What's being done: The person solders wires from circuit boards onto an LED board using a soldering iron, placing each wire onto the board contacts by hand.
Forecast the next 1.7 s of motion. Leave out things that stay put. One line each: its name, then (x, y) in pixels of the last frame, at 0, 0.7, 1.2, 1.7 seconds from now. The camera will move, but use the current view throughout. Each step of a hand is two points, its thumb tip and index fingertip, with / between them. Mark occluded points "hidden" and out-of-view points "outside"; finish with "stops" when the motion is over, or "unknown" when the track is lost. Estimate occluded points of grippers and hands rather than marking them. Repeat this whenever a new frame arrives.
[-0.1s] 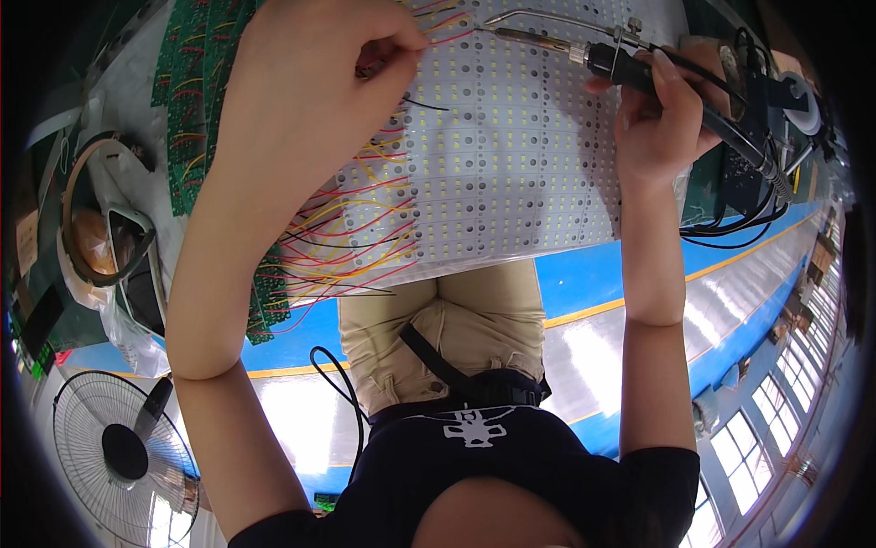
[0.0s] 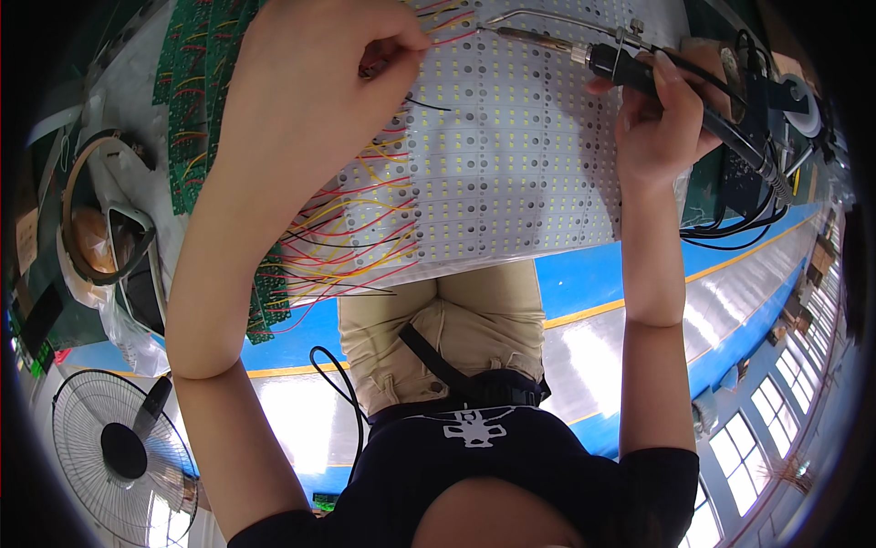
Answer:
soldering iron with black handle and solder feed tube: (624, 67) (627, 70) (630, 73) (641, 61)
right hand: (648, 75)/(654, 54) (650, 59)/(657, 52) (653, 66)/(662, 58) (665, 66)/(661, 60)

